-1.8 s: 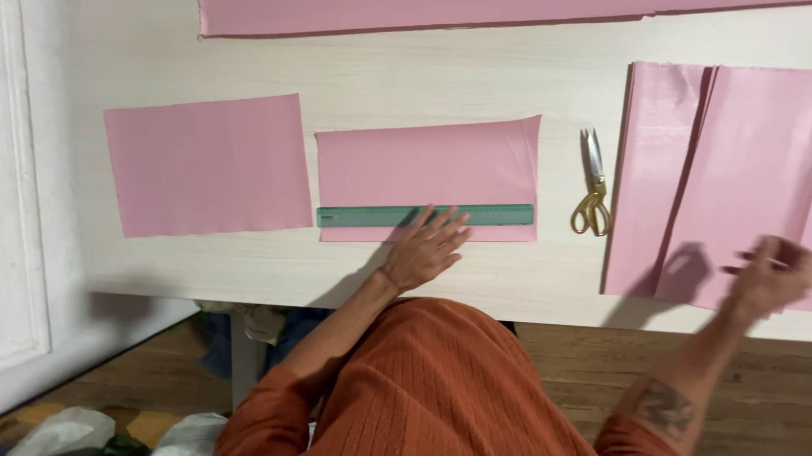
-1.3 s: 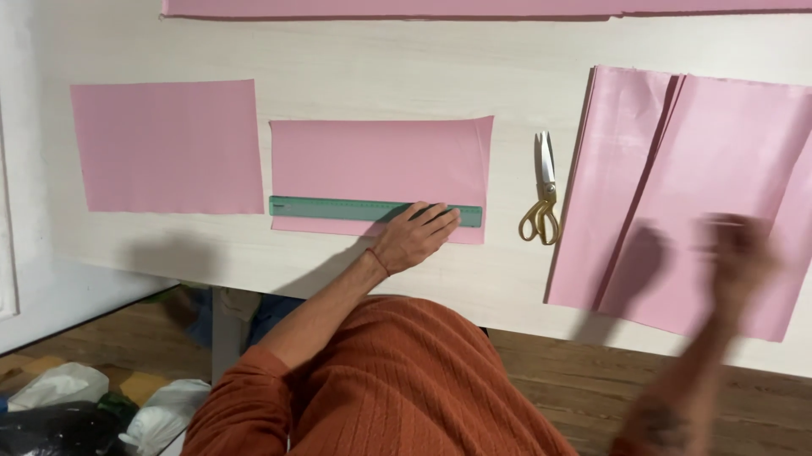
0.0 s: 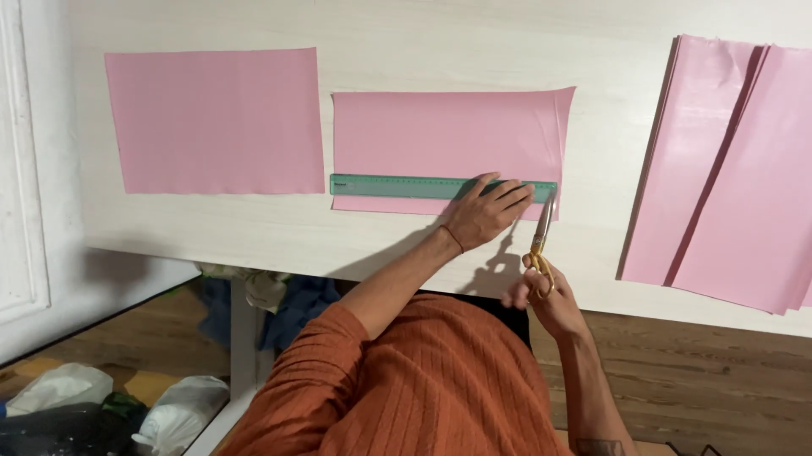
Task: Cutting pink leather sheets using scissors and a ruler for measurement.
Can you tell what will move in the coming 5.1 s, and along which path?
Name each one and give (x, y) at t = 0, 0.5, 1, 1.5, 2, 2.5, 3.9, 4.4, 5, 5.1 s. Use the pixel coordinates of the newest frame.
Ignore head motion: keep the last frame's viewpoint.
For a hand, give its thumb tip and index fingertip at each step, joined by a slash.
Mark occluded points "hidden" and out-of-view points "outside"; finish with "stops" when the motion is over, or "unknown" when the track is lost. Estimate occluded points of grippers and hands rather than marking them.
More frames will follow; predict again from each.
gold-handled scissors: (538, 243) (542, 233) (540, 230) (538, 235) (536, 255) (536, 256) (527, 255) (532, 238) (531, 249) (532, 252)
green plastic ruler: (441, 189) (441, 179) (442, 184) (444, 184) (449, 183) (452, 181) (448, 128) (441, 136) (373, 77) (373, 77)
narrow pink leather sheet: (449, 152) (449, 152) (449, 152) (449, 152) (449, 152) (449, 152) (441, 136) (432, 140) stops
left hand: (511, 207)/(529, 196) (508, 200)/(521, 188) (508, 200)/(521, 188) (508, 199)/(520, 189) (506, 201)/(520, 190) (505, 201)/(519, 188) (490, 105)/(503, 75) (487, 115)/(504, 85) (453, 118)/(454, 98) (502, 192)/(505, 171)
right hand: (533, 261)/(523, 266) (535, 252)/(534, 267) (528, 253)/(530, 264) (527, 259)/(519, 263) (534, 278)/(521, 279) (527, 277)/(526, 293) (532, 271)/(518, 275) (528, 259)/(518, 275) (536, 267)/(516, 281) (541, 268)/(517, 281)

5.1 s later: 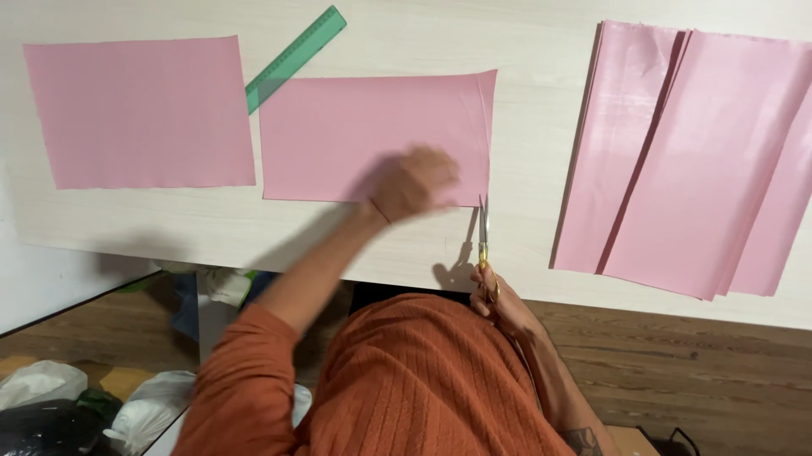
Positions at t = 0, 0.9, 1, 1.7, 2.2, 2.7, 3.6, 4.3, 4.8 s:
gold-handled scissors: (483, 251) (482, 244) (482, 244) (480, 242) (480, 239) (483, 240) (487, 237) (489, 231) (492, 225)
narrow pink leather sheet: (376, 139) (376, 138) (376, 138) (373, 139) (377, 141) (380, 147) (387, 159) stops
left hand: (449, 191)/(451, 170) (473, 212)/(473, 209) (473, 212)/(472, 209) (470, 213)/(468, 212) (472, 217)/(471, 215) (477, 228)/(474, 224) (476, 243)/(472, 239) (470, 252)/(475, 236) (462, 255)/(465, 253)
right hand: (491, 267)/(473, 280) (480, 269)/(475, 271) (479, 268)/(474, 271) (478, 264)/(468, 282) (475, 260)/(470, 281) (475, 264)/(477, 282) (482, 257)/(474, 278) (485, 250)/(479, 273) (485, 245)/(477, 266)

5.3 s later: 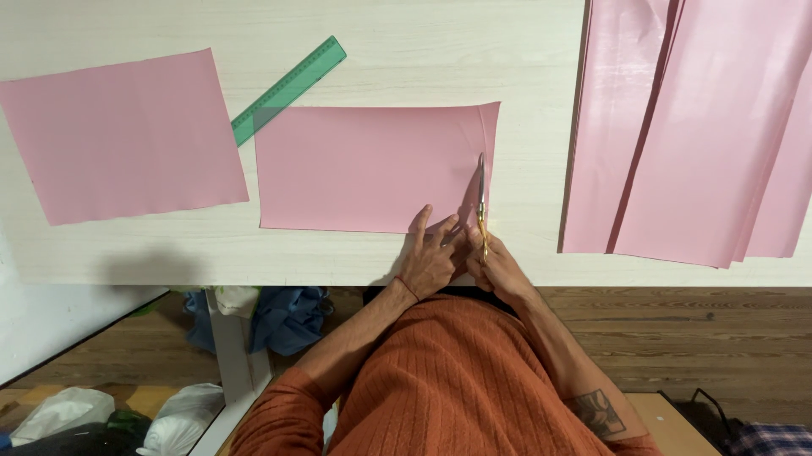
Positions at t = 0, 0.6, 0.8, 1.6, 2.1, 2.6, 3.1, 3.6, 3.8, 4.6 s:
gold-handled scissors: (482, 209) (481, 182) (483, 173) (585, 120) (533, 155) (499, 62) (496, 64) (468, 32) stops
green plastic ruler: (265, 108) (265, 108) (265, 108) (265, 108) (265, 108) (265, 108) (265, 108) (347, 117) (337, 115) (282, 161)
narrow pink leather sheet: (374, 168) (372, 169) (373, 169) (368, 173) (341, 174) (329, 176) (375, 176) stops
wavy-edged pink leather sheet: (127, 139) (127, 139) (127, 139) (127, 139) (127, 139) (127, 139) (127, 139) (183, 142) (160, 143) (198, 157)
thin pink leather strip: hidden hidden hidden (467, 164) (467, 164) (467, 164) (511, 106) (560, 109) stops
left hand: (459, 256)/(461, 257) (468, 267)/(455, 261) (468, 267)/(453, 262) (473, 271)/(479, 239) (427, 220)/(410, 169) (412, 211)/(389, 161) (319, 242)/(307, 214) (127, 213)/(92, 200) (114, 216)/(80, 205) (102, 135)/(103, 108)
right hand: (478, 232)/(466, 250) (478, 202)/(462, 225) (479, 191)/(469, 217) (567, 134)/(546, 153) (522, 174)/(514, 181) (498, 102)/(499, 94) (512, 79)/(517, 66) (355, 113)/(335, 85) (360, 110)/(353, 85) (293, 139)/(277, 119)

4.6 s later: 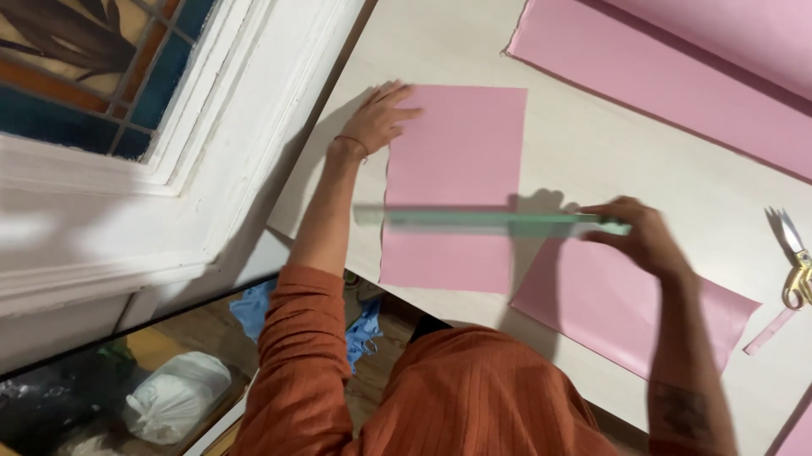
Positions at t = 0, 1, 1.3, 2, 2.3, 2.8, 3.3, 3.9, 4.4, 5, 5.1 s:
wavy-edged pink leather sheet: (453, 187) (454, 169) stops
left hand: (401, 133)/(420, 115) (460, 252)/(442, 217) stops
right hand: (592, 236)/(586, 213) (556, 237)/(560, 211) (556, 237)/(560, 213) (550, 240)/(554, 215) (550, 241)/(554, 216) (551, 242)/(556, 216) (551, 241)/(555, 215) (551, 243)/(556, 217) (543, 245)/(550, 217) (518, 248)/(519, 224) (518, 245)/(516, 222)

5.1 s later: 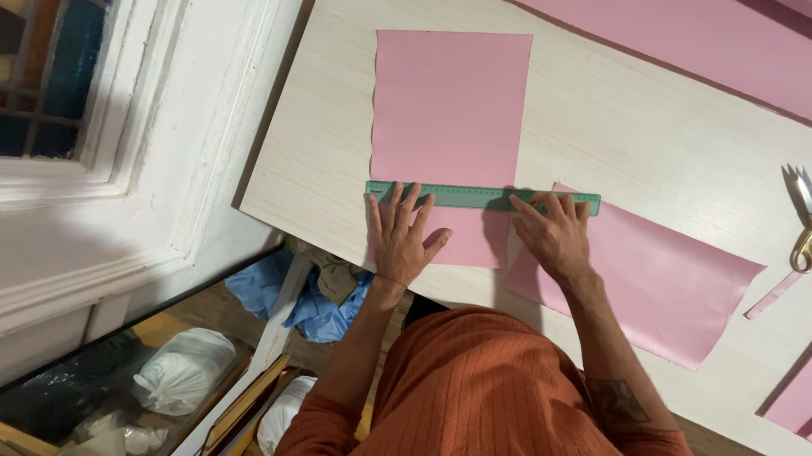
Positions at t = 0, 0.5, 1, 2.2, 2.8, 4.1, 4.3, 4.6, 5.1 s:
green plastic ruler: (482, 199) (481, 198) (480, 197) (479, 196) (479, 196) (665, 303) (657, 286) (642, 274) (644, 269)
narrow pink leather sheet: (634, 277) (634, 277) (634, 277) (634, 277) (634, 277) (627, 238) (633, 241) stops
left hand: (452, 231)/(430, 198) (452, 231)/(430, 198) (450, 231)/(428, 197) (449, 231)/(426, 197) (449, 230)/(434, 194) (565, 205)/(596, 153) (577, 206)/(594, 189) (569, 284)/(579, 244) (569, 285)/(577, 244)
right hand: (515, 224)/(514, 199) (514, 223)/(509, 198) (496, 230)/(504, 197) (492, 230)/(503, 197) (518, 206)/(520, 183) (674, 333)/(688, 305) (662, 313)/(673, 284) (648, 296)/(659, 269) (653, 286)/(678, 269)

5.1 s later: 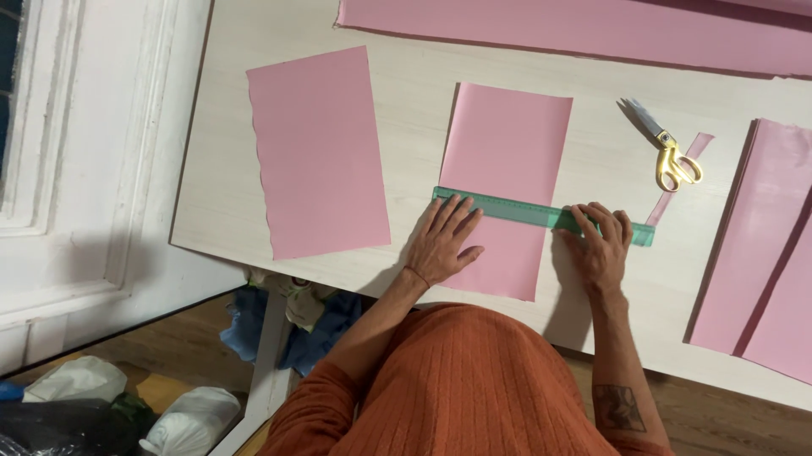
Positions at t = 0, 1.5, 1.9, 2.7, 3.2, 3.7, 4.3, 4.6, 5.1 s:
green plastic ruler: (543, 217) (515, 208) (495, 217) (441, 210) (436, 209) (440, 209) (465, 204) stops
narrow pink leather sheet: (500, 187) (500, 187) (513, 198) (516, 195) (517, 192) (517, 192) (511, 187) (505, 193) (505, 193)
left hand: (483, 250)/(479, 211) (484, 264)/(486, 240) (503, 286)/(503, 248) (492, 288)/(486, 271) (492, 286)/(485, 272) (498, 287)/(494, 264) (466, 247)/(456, 208) stops
right hand: (561, 232)/(573, 209) (564, 225)/(569, 206) (524, 233)/(530, 209) (468, 223)/(472, 198) (465, 223)/(468, 198) (478, 227)/(488, 197) (527, 239)/(537, 216) stops

